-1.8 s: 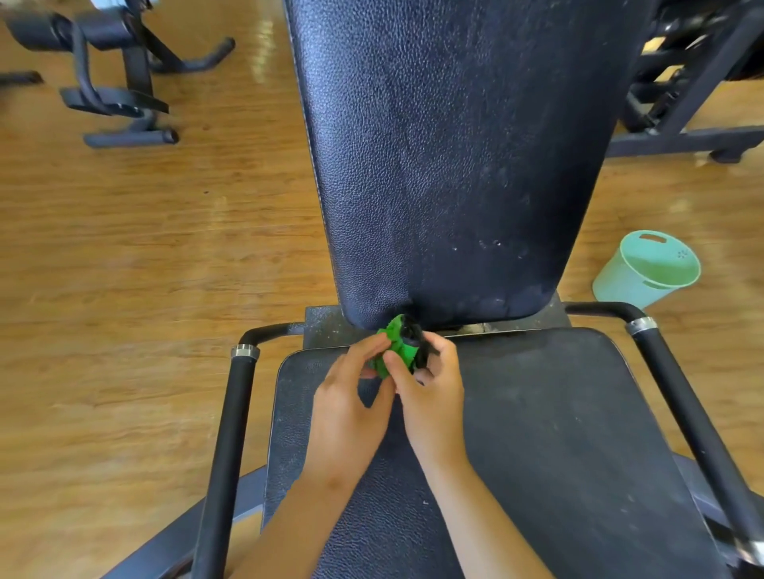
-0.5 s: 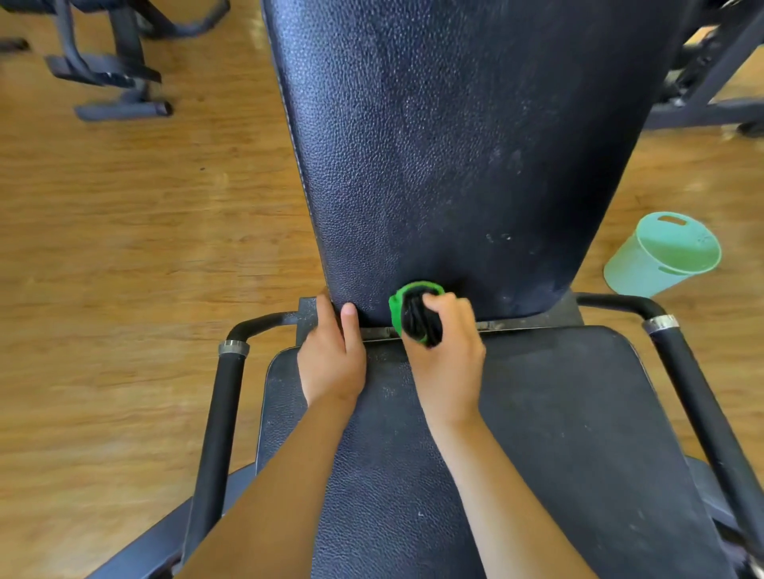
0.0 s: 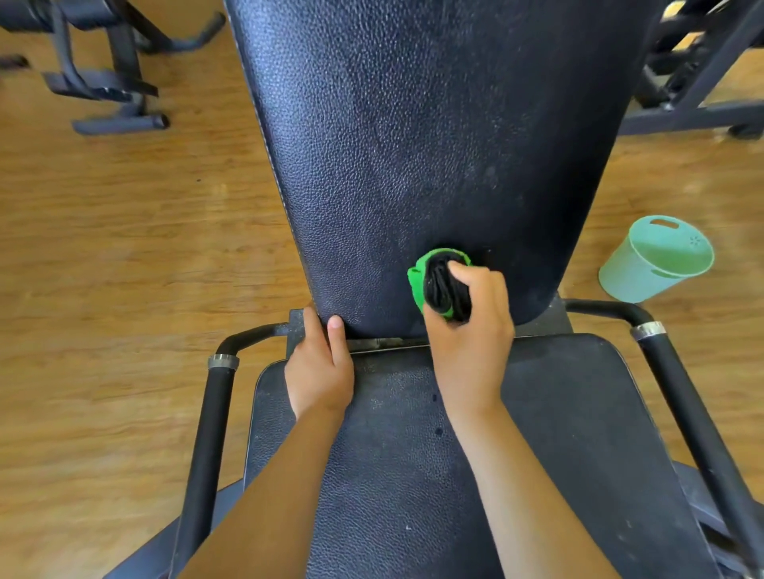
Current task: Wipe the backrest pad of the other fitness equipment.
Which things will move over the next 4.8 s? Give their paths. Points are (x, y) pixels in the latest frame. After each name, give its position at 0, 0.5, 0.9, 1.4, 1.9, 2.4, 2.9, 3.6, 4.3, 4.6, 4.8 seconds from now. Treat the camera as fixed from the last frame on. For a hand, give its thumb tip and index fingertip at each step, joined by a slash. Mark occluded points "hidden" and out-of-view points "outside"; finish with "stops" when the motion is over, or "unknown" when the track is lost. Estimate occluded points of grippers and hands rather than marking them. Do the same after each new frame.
green and black towel: (439, 283) (478, 278) (458, 339) (496, 342) (541, 307) (564, 316) (413, 336) (565, 132) (598, 253) (493, 327) (369, 342)
left hand: (328, 318)/(301, 302) (330, 317)/(305, 301) (329, 316)/(303, 301) (332, 321)/(315, 311) (333, 321)/(315, 311) (329, 318)/(308, 303) (319, 319)/(332, 320) (336, 322)/(325, 319) (334, 319)/(330, 328) (336, 319)/(331, 329) (333, 327)/(330, 313)
right hand: (428, 292)/(445, 271) (462, 285)/(481, 264) (450, 350)/(460, 331) (481, 347)/(495, 324) (529, 320)/(542, 291) (550, 318)/(577, 297) (397, 332)/(415, 326) (546, 149)/(567, 104) (580, 258)/(605, 229) (475, 330)/(495, 323) (355, 348)/(366, 328)

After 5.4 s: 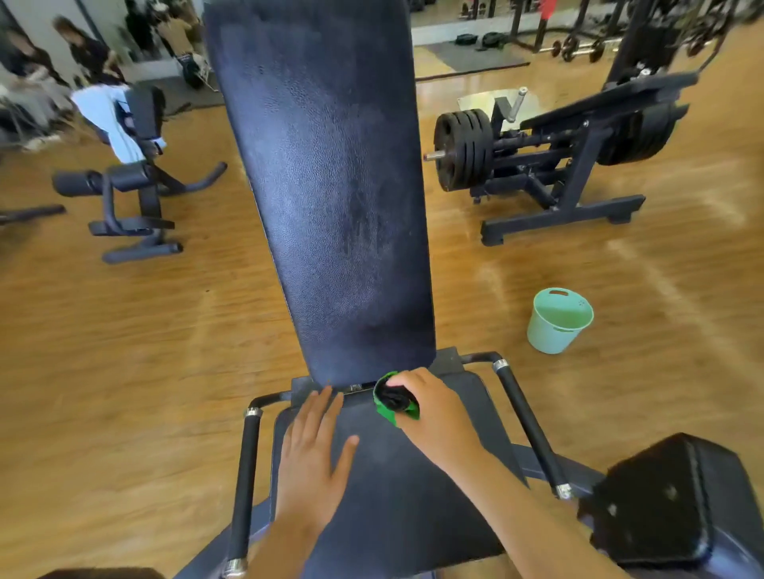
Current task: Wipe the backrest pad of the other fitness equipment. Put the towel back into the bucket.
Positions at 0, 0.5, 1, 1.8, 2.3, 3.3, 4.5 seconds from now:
green and black towel: (395, 399) (424, 483) outside outside outside outside outside
left hand: (354, 433)/(340, 394) (324, 530)/(322, 461) outside/(384, 539) outside outside outside outside
right hand: (385, 408)/(385, 388) (411, 498)/(410, 458) outside outside outside outside outside

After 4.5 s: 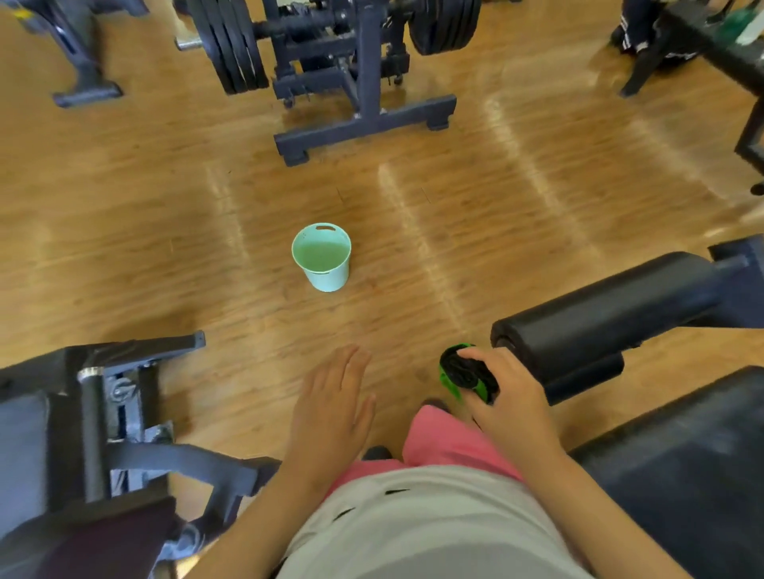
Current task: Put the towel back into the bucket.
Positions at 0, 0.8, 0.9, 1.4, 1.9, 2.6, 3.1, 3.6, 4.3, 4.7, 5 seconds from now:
green and black towel: (467, 372) (378, 116) (373, 110) (370, 87) (333, 59) (328, 70) (336, 60) (344, 65) (328, 22) (328, 36) (330, 35)
left hand: (369, 394)/(366, 356) (393, 120)/(364, 116) (396, 109)/(356, 108) (356, 87)/(361, 89) (336, 68)/(306, 45) (325, 63)/(325, 42) (309, 24)/(324, 45) (338, 59)/(341, 44) outside/(290, 21) (275, 22)/(286, 34) (280, 34)/(292, 40)
right hand: (458, 393)/(456, 355) (374, 147)/(369, 103) (371, 136)/(365, 95) (386, 82)/(393, 66) (355, 58)/(355, 48) (321, 62)/(320, 48) (340, 31)/(338, 33) (341, 50)/(342, 39) outside/(355, 10) (359, 2)/outside outside

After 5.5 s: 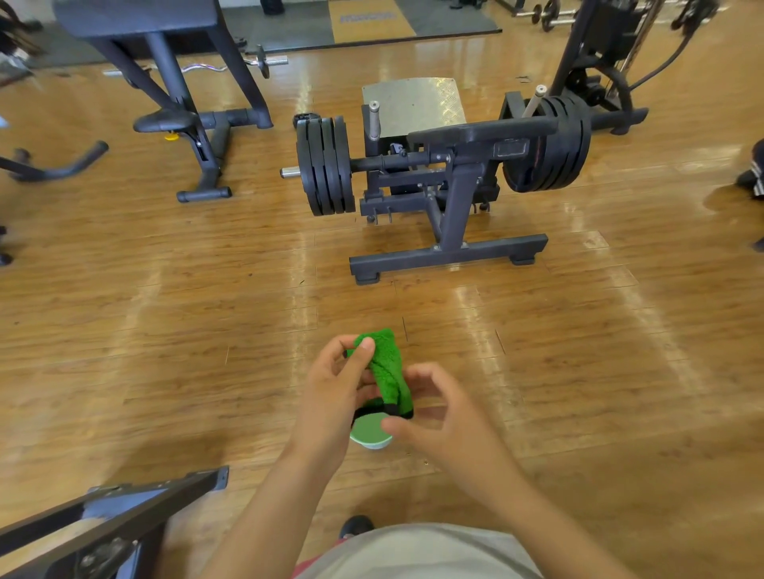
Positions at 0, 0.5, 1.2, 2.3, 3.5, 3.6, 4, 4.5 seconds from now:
green and black towel: (382, 375) (393, 388) (401, 397) (392, 378) (357, 389) (338, 379) (296, 341) (340, 381)
left hand: (374, 343)/(380, 348) (363, 388)/(365, 340) (382, 373)/(387, 374) (362, 352)/(382, 343) (307, 368)/(317, 376) (288, 360)/(297, 367) (258, 312)/(262, 323) (318, 369)/(320, 373)
right hand: (380, 421)/(391, 383) (429, 403)/(419, 377) (424, 371)/(424, 364) (410, 374)/(397, 361) (381, 371)/(366, 363) (364, 364)/(352, 356) (320, 330)/(316, 324) (355, 375)/(352, 370)

